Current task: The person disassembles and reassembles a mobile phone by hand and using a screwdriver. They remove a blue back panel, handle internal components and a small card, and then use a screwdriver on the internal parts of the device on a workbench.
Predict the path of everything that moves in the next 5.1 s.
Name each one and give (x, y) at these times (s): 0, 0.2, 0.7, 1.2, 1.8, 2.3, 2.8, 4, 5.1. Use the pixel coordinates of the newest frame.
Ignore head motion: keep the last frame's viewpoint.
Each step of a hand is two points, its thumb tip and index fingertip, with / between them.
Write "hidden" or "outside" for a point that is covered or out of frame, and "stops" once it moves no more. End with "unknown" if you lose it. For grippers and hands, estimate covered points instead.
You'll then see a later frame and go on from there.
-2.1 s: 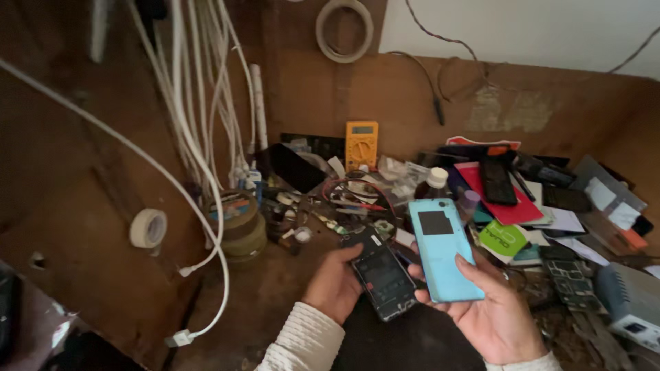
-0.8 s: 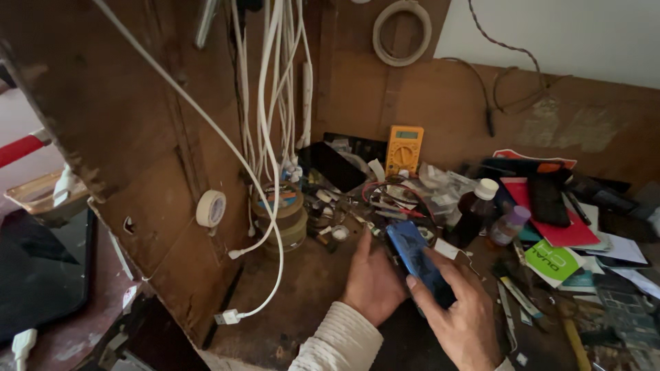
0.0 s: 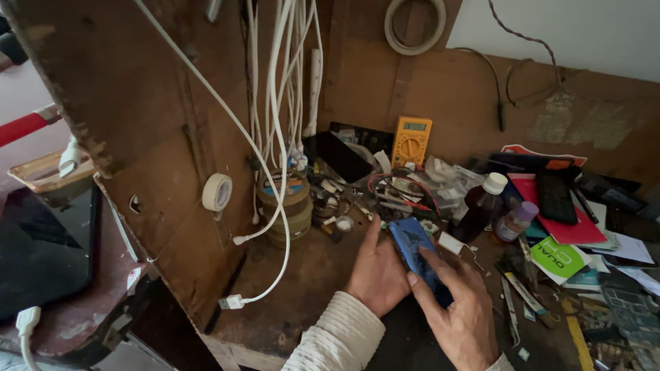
black smartphone body: (408, 266) (408, 268) (419, 270) (451, 262) (441, 271) (442, 273) (446, 265) (465, 281) (476, 268)
blue phone back panel: (420, 259) (417, 260) (423, 266) (460, 255) (448, 259) (450, 262) (451, 253) (464, 275) (482, 265)
left hand: (373, 215)/(425, 224) (373, 216)/(422, 220) (372, 210)/(426, 219) (417, 241)/(419, 217) (414, 237)/(420, 226) (416, 239)/(422, 235) (420, 242)/(416, 233) (442, 274)/(454, 265) (471, 270)/(488, 253)
right hand: (415, 277)/(427, 249) (413, 280)/(422, 250) (424, 287)/(431, 257) (464, 277)/(473, 261) (456, 281)/(461, 263) (452, 277)/(457, 259) (459, 277)/(482, 255) (471, 277)/(472, 273) (486, 275)/(488, 265)

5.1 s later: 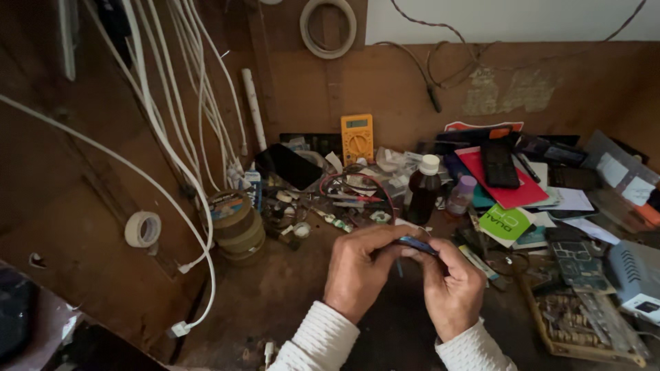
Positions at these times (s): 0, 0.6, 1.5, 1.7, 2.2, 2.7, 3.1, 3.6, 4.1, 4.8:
black smartphone body: (410, 247) (393, 246) (376, 249) (380, 257) (371, 257) (356, 246) (372, 238) (381, 249) (382, 252) (372, 242)
blue phone back panel: (415, 243) (402, 232) (381, 244) (383, 249) (376, 254) (359, 236) (383, 231) (394, 244) (396, 246) (384, 238)
left hand: (400, 250)/(410, 232) (377, 229)/(370, 214) (351, 225)/(358, 223) (342, 224)/(348, 222) (342, 224)/(349, 225) (340, 222)/(353, 221) (370, 233)/(376, 222) (367, 224)/(371, 211) (377, 227)/(376, 213) (359, 225)/(355, 200)
right hand: (426, 252)/(426, 242) (403, 258)/(410, 244) (381, 253)/(389, 239) (386, 263)/(397, 248) (376, 266)/(380, 250) (366, 259)/(362, 238) (380, 242)/(382, 222) (497, 289)/(498, 285) (479, 280)/(492, 281) (431, 267)/(433, 249)

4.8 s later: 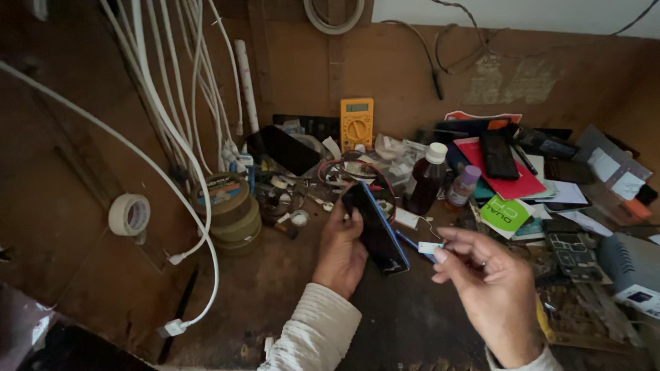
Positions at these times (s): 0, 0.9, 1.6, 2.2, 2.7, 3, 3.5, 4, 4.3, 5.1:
black smartphone body: (374, 229) (373, 232) (366, 218) (366, 225) (360, 226) (358, 222) (375, 234) stops
blue phone back panel: (387, 225) (383, 229) (377, 210) (371, 219) (363, 221) (362, 216) (380, 229) stops
small SIM card tray: (430, 248) (408, 244) hidden hidden hidden hidden (410, 256) (413, 244) (415, 236) (398, 243)
left hand: (362, 211)/(357, 185) (359, 212)/(355, 184) (358, 213)/(355, 192) (351, 204)/(353, 187) (351, 211)/(354, 192) (352, 207)/(362, 196) (353, 198)/(365, 198) (355, 203)/(365, 195) stops
right hand: (440, 255)/(441, 237) (420, 251)/(421, 231) (379, 227)/(390, 230) (368, 230)/(376, 222) (364, 235)/(365, 219) (369, 231)/(368, 214) (429, 265)/(436, 257) (422, 254)/(423, 245) (421, 248)/(419, 229) (403, 246)/(408, 232)

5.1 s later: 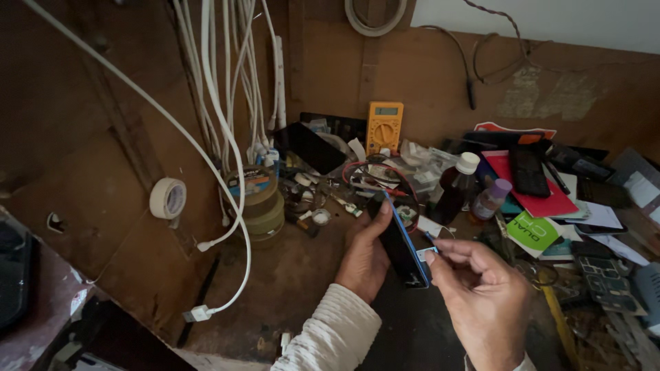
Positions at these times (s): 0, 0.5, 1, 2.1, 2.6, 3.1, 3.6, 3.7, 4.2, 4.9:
left hand: (386, 204)/(394, 199) (385, 204)/(393, 199) (385, 206)/(388, 196) (392, 209)/(391, 200) (395, 211)/(394, 201) (385, 213)/(389, 202) (385, 214)/(391, 204) (389, 217)/(393, 206) (391, 241)/(391, 231) (384, 243)/(393, 233)
right hand: (432, 257)/(439, 243) (426, 258)/(433, 243) (426, 255)/(436, 245) (437, 260)/(438, 248) (433, 256)/(432, 250) (439, 256)/(443, 250) (427, 261)/(435, 249) (412, 256)/(425, 245) (411, 249)/(415, 236) (406, 246)/(414, 241)

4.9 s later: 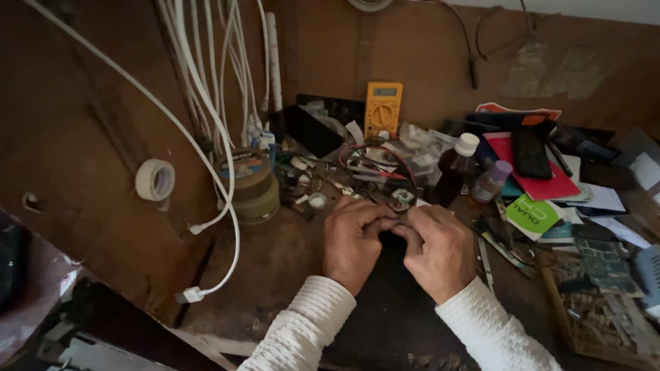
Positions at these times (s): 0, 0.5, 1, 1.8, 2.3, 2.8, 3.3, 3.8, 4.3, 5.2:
black smartphone body: (393, 229) (398, 234) (401, 241) (380, 211) (382, 217) (383, 217) (383, 208) (393, 214) (388, 228) (375, 211)
blue phone back panel: (398, 224) (401, 229) (401, 236) (384, 209) (383, 213) (384, 214) (390, 205) (400, 207) (406, 235) (386, 211)
small SIM card tray: hidden hidden (435, 254) (435, 254) (435, 254) (435, 254) (435, 254) (435, 254) (435, 254) (415, 235)
left hand: (381, 221)/(390, 212) (380, 231)/(382, 217) (373, 200)/(384, 211) (378, 210)/(398, 208) (376, 211)/(396, 197) (377, 209)/(393, 195) (381, 203)/(386, 193) (351, 191)/(393, 186) (385, 227)/(395, 213) (379, 210)/(382, 195)
right hand: (403, 224)/(411, 219) (406, 240)/(413, 225) (427, 237)/(427, 224) (384, 240)/(403, 222) (384, 237)/(397, 222) (388, 234)/(396, 214) (400, 229)/(405, 215) (406, 222)/(416, 209) (446, 227)/(456, 205) (421, 245)/(420, 225)

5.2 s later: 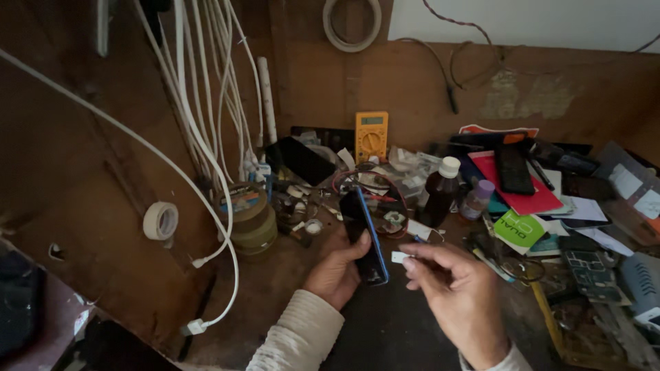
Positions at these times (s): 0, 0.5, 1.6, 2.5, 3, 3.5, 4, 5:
black smartphone body: (364, 236) (367, 238) (364, 238) (368, 243) (365, 238) (362, 239) (370, 242) (382, 254)
blue phone back panel: (374, 235) (377, 236) (377, 236) (384, 243) (382, 236) (377, 238) (378, 241) (398, 253)
small SIM card tray: (401, 258) (391, 254) (397, 251) (395, 264) (395, 259) (398, 255) (409, 280) hidden
left hand: (368, 235)/(370, 220) (371, 238)/(374, 220) (372, 237)/(371, 216) (380, 245)/(372, 216) (377, 243)/(364, 220) (371, 237)/(368, 224) (365, 232)/(372, 222) (385, 245)/(389, 216)
right hand: (408, 267)/(407, 248) (402, 257)/(402, 243) (406, 257)/(406, 252) (400, 264)/(405, 262) (399, 257)/(403, 255) (407, 255)/(406, 253) (415, 270)/(423, 261) (401, 252)/(406, 234)

